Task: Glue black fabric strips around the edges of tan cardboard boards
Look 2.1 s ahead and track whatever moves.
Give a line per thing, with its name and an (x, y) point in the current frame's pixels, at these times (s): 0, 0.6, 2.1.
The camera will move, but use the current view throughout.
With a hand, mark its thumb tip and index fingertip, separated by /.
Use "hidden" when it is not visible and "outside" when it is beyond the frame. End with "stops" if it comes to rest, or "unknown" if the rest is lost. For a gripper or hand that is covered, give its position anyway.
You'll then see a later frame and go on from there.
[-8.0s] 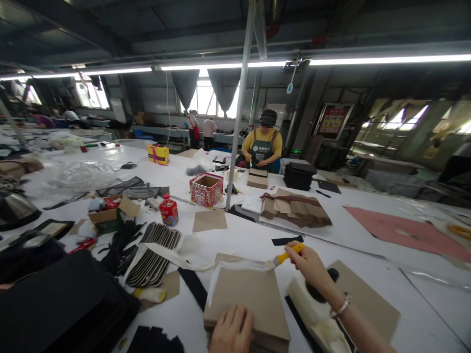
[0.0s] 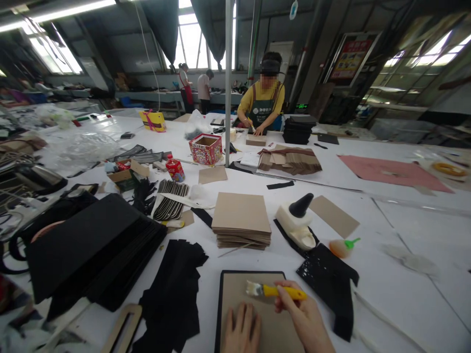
yellow-handled glue brush: (274, 291) (328, 298) (278, 282)
left hand: (256, 333)/(259, 317) outside/(243, 312) unknown
right hand: (279, 284)/(275, 288) (314, 278)/(317, 297) (282, 278)/(279, 282)

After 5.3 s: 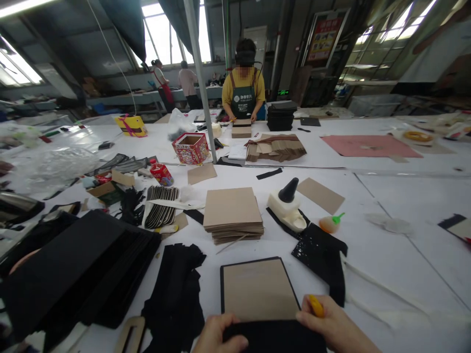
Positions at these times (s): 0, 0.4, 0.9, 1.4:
yellow-handled glue brush: (316, 307) (300, 272) (282, 257) (279, 256)
black fabric strip: (271, 335) (260, 284) (255, 272) (253, 270)
left hand: (244, 335)/(241, 331) (235, 278)/(229, 288) (230, 270)/(227, 279) (227, 268)/(225, 278)
right hand: (296, 313)/(310, 320) (283, 267)/(291, 274) (277, 258)/(281, 263) (275, 257)/(278, 261)

